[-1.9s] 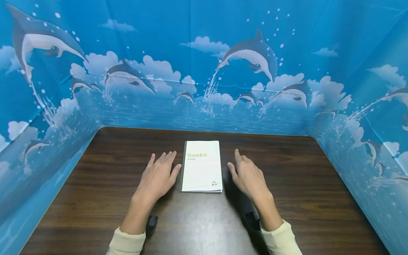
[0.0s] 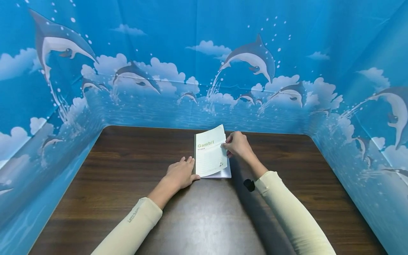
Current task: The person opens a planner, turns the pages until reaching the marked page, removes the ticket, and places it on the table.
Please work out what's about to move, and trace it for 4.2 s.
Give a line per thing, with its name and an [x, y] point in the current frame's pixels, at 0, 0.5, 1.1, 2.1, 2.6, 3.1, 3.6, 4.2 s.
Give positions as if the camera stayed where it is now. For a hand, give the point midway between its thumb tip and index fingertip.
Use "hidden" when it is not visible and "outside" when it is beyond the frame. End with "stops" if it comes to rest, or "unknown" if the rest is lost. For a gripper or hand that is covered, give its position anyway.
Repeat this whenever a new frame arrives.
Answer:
white Gambit notebook planner: [212, 155] [206, 157] [195, 155] stops
left hand: [192, 168] [191, 168] [164, 171] [150, 174] stops
right hand: [219, 146] [194, 135] [165, 142] [167, 156] [207, 148] [218, 145] [218, 145] [221, 148]

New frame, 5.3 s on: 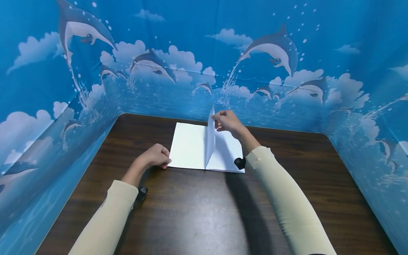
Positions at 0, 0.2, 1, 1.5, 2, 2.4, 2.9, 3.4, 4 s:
right hand: [208, 119] [197, 118] [172, 138] [176, 142] [212, 135] [230, 137] [231, 139] [233, 138] [235, 136]

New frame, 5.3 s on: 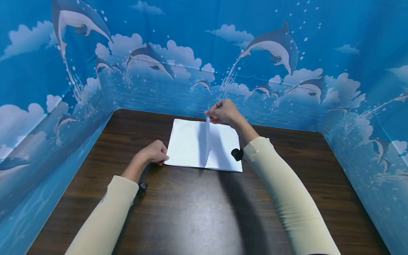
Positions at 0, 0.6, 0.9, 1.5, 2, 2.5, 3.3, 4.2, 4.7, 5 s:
right hand: [202, 114] [184, 116] [174, 124] [170, 136] [181, 139] [215, 137] [227, 141] [227, 139] [234, 138] [233, 133]

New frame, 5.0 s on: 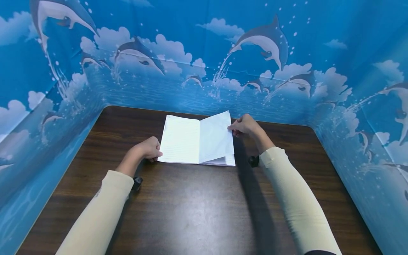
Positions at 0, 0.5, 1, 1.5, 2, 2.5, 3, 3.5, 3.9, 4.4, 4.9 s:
right hand: [225, 129] [214, 119] [194, 114] [175, 116] [165, 124] [162, 134] [173, 135] [213, 131] [224, 132] [224, 132] [225, 135]

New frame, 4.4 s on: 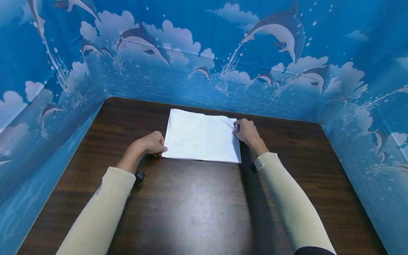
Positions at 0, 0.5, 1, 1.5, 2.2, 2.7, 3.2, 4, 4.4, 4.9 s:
right hand: [230, 127] [232, 131] [231, 120] [219, 110] [189, 107] [171, 116] [167, 126] [202, 122] [220, 125] [220, 128]

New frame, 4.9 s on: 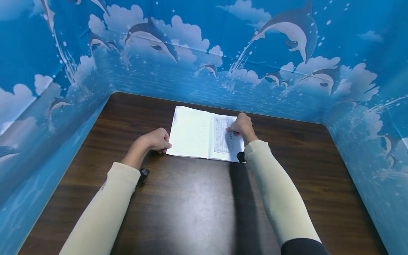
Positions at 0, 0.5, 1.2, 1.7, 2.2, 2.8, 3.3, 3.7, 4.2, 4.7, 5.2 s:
white Gambit notebook planner: [208, 135] [208, 135] [209, 135] [209, 135] [209, 135] [210, 135] [210, 135] [209, 135] [200, 132] [210, 134] [210, 134]
printed paper ticket: [224, 135] [223, 130] [238, 123] [263, 131] [266, 144] stops
left hand: [163, 147] [163, 148] [164, 147] [164, 148] [164, 148] [165, 148] [164, 148] [164, 148] [162, 134] [205, 134] [216, 145]
right hand: [226, 127] [227, 127] [241, 124] [265, 132] [270, 141] [261, 132] [238, 137] [237, 137] [228, 136] [220, 137] [223, 129]

